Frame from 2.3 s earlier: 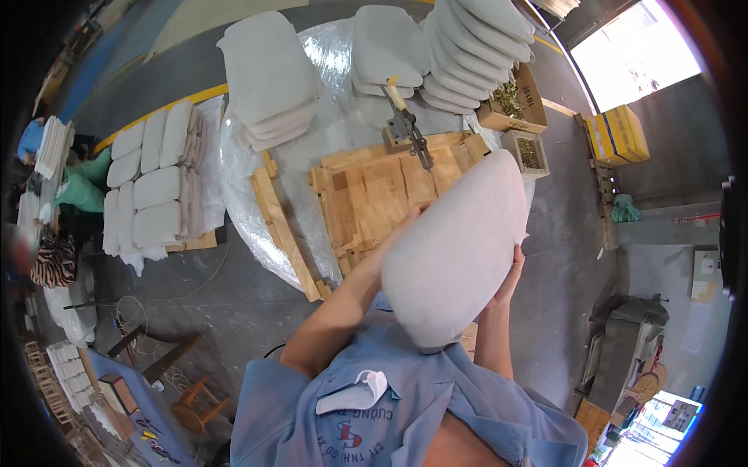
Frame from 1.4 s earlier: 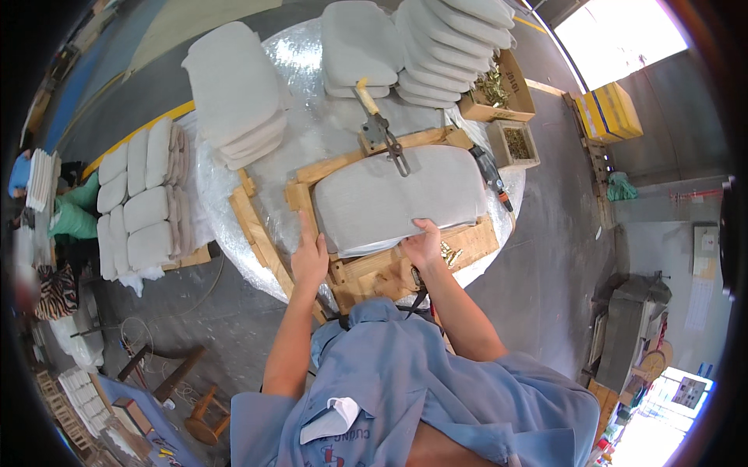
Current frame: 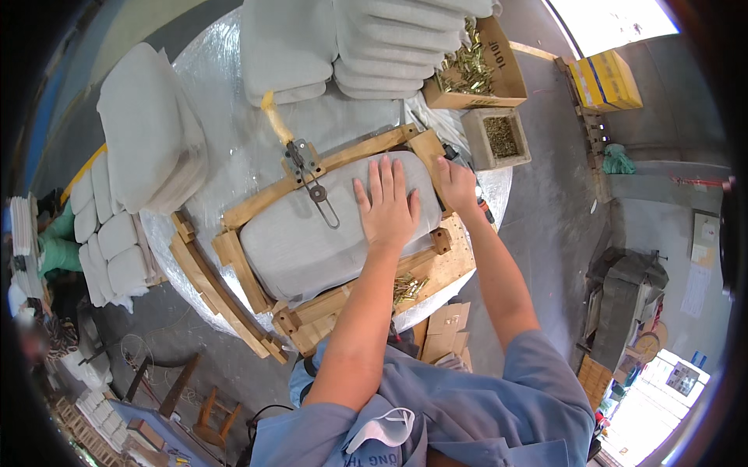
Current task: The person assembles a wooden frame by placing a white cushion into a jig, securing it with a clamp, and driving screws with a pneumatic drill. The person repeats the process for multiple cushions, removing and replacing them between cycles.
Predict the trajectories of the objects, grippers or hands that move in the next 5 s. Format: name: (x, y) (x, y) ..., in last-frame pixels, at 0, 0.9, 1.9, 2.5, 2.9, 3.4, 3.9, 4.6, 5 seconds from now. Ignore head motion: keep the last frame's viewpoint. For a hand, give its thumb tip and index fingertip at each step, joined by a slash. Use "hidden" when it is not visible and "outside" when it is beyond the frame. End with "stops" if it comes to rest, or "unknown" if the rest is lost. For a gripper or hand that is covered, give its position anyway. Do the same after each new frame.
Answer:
left hand: (414, 193)/(395, 163) (361, 233)/(356, 207) (282, 209)/(266, 189) (288, 213)/(273, 191) (290, 201)/(271, 190) (288, 201)/(271, 194) stops
right hand: (439, 158)/(439, 166) (416, 168)/(429, 175) (388, 150)/(390, 131) (389, 157)/(389, 134) (376, 140)/(380, 139) (369, 143)/(377, 143) (369, 139)/(377, 141) (369, 137)/(376, 138) (377, 174)/(387, 158)

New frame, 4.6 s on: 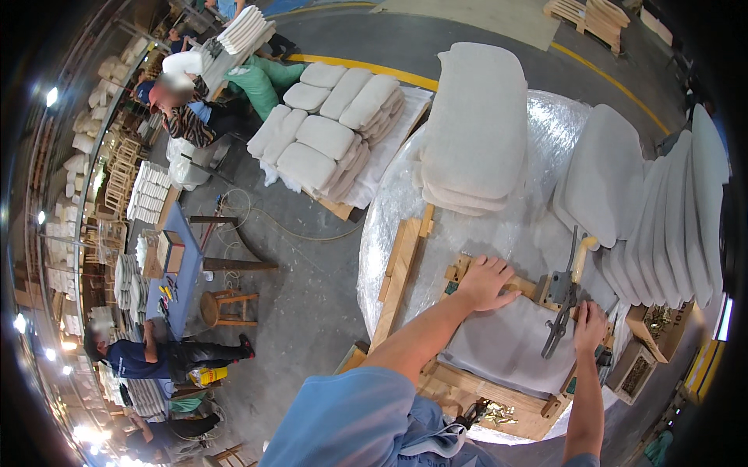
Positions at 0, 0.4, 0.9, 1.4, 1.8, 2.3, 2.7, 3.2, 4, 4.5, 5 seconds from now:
left hand: (516, 293)/(508, 275) (515, 290)/(508, 272) (491, 352)/(502, 340) (472, 385)/(485, 374) (477, 383)/(491, 369) (478, 383)/(496, 370) (480, 382)/(504, 363) (480, 382)/(503, 365) (490, 342)/(502, 317) (488, 343)/(505, 322) (522, 282)/(516, 268)
right hand: (586, 305)/(587, 309) (571, 335)/(583, 332) (451, 429)/(461, 429) (456, 424)/(464, 422) (457, 422)/(467, 419) (462, 431)/(470, 431) (477, 425)/(488, 426) (487, 388)/(489, 396) (497, 375)/(495, 384) (487, 380)/(486, 391) (492, 376)/(492, 385)

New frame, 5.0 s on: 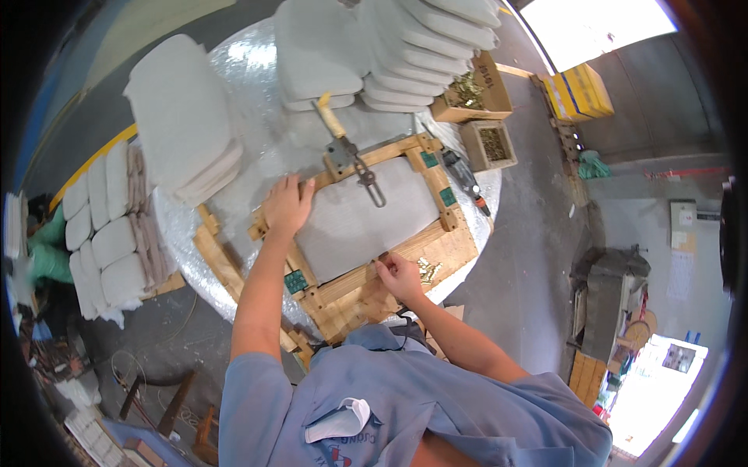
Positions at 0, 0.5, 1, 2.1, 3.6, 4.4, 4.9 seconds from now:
curved wooden rail with holes: (229, 280) (229, 280) (229, 280) (229, 280) (229, 280) (241, 286) (290, 252)
large toggle clamp with yellow handle: (352, 153) (352, 153) (352, 153) (352, 153) (338, 140) stops
left hand: (314, 184)/(302, 180) (312, 190)/(299, 190) (307, 184)/(296, 188) (306, 187)/(293, 191) (302, 192)/(294, 192) (285, 324)/(270, 325) (281, 334)/(266, 334)
right hand: (377, 264)/(387, 268) (377, 272)/(385, 277) (418, 201)/(426, 195) (380, 156)/(379, 144) (305, 109)/(332, 111) (303, 107)/(326, 110) (303, 105)/(326, 107)

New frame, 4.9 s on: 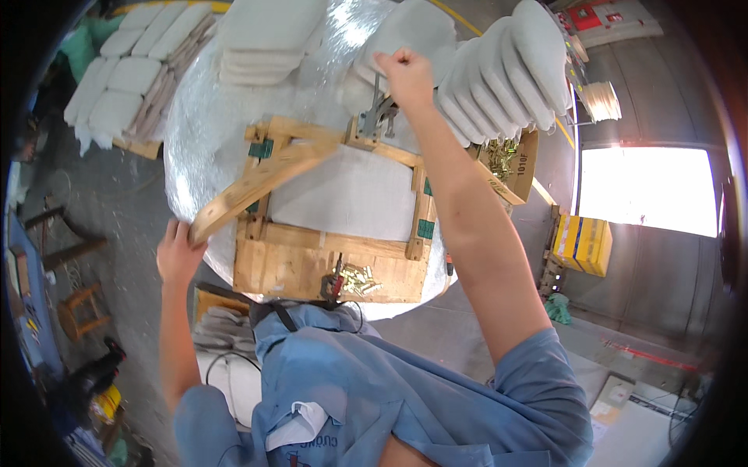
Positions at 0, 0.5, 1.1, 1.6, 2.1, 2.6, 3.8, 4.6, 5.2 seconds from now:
curved wooden rail with holes: (263, 177) (367, 165) (360, 155) (362, 153) (359, 159) (361, 156) (356, 158) stops
left hand: (202, 242)/(190, 229) (337, 170)/(344, 148) (333, 168)/(335, 142) (374, 174)/(358, 143) (374, 177)/(355, 148) (373, 175)/(354, 147) (371, 179)/(352, 153) stops
right hand: (375, 56)/(390, 72) (379, 53)/(394, 68) (377, 53)/(397, 68) (379, 53)/(398, 69) (379, 54)/(393, 70) (374, 46)/(391, 61) (373, 54)/(376, 66) (391, 58)/(391, 71) (394, 54)/(393, 68)

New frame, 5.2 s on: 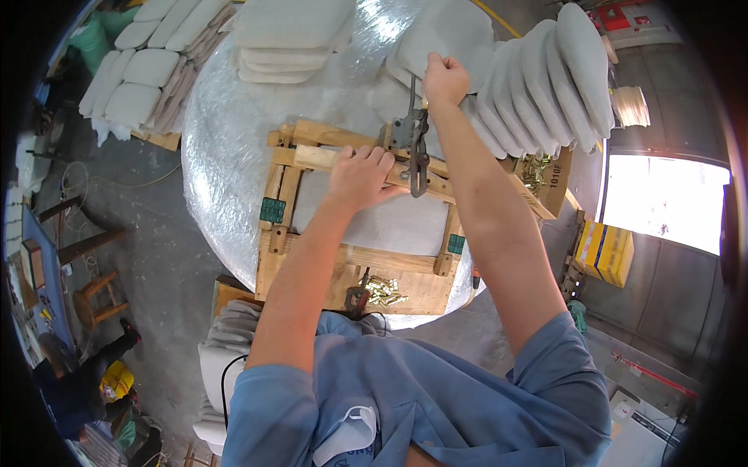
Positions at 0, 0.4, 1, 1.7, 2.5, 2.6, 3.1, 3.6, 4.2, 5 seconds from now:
curved wooden rail with holes: (387, 170) (387, 170) (387, 171) (382, 171) (382, 181) (382, 179) (385, 179) (389, 165) (380, 154) (385, 161)
small brass bracket: hidden hidden hidden hidden hidden hidden hidden hidden (393, 290) (420, 266)
left hand: (399, 190)/(384, 165) (403, 192)/(384, 164) (400, 191)/(384, 164) (364, 170)/(348, 146) (264, 170)/(257, 170) (265, 169)/(258, 169) (267, 168)/(260, 170) stops
right hand: (433, 58)/(432, 72) (413, 53)/(416, 69) (406, 73)/(409, 84) (478, 170)/(476, 169) (459, 215)/(470, 209) (459, 215)/(470, 209) (460, 213)/(473, 208) (463, 208)/(471, 205) (396, 293)/(399, 292) (419, 275)/(422, 275)

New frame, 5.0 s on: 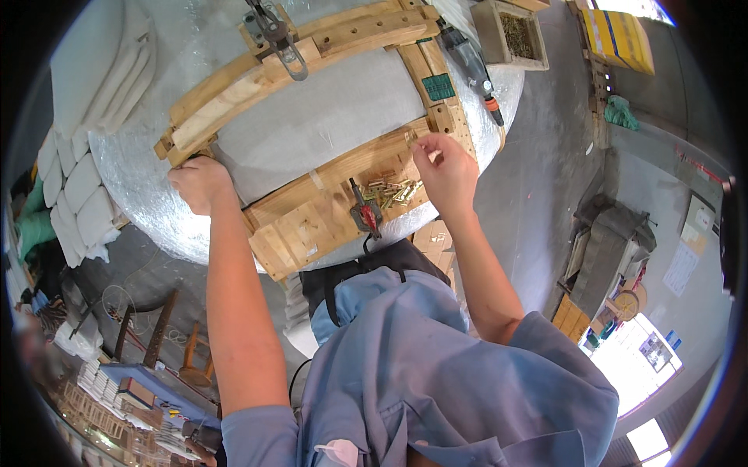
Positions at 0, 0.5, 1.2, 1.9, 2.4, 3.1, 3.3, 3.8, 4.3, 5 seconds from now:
small brass bracket: (411, 138) (395, 58) (398, 56) hidden hidden hidden hidden hidden hidden hidden
small brass bracket: hidden hidden hidden (250, 138) (230, 160) (219, 153) (219, 152) (221, 149) (230, 144) hidden
left hand: (187, 164)/(185, 173) (190, 163)/(188, 173) (190, 164)/(187, 174) (193, 162)/(188, 172) (194, 162)/(190, 171) (192, 162)/(190, 172) (192, 162)/(190, 171) (198, 159)/(195, 166) (206, 155)/(203, 159) (239, 289)/(248, 291)
right hand: (416, 149)/(420, 147) (401, 67)/(406, 66) (405, 70)/(403, 63) (269, 158)/(255, 145) (249, 167)/(242, 166) (242, 166)/(232, 165) (242, 165)/(231, 162) (243, 164)/(230, 156) (251, 160)/(239, 151) (341, 175)/(327, 156)

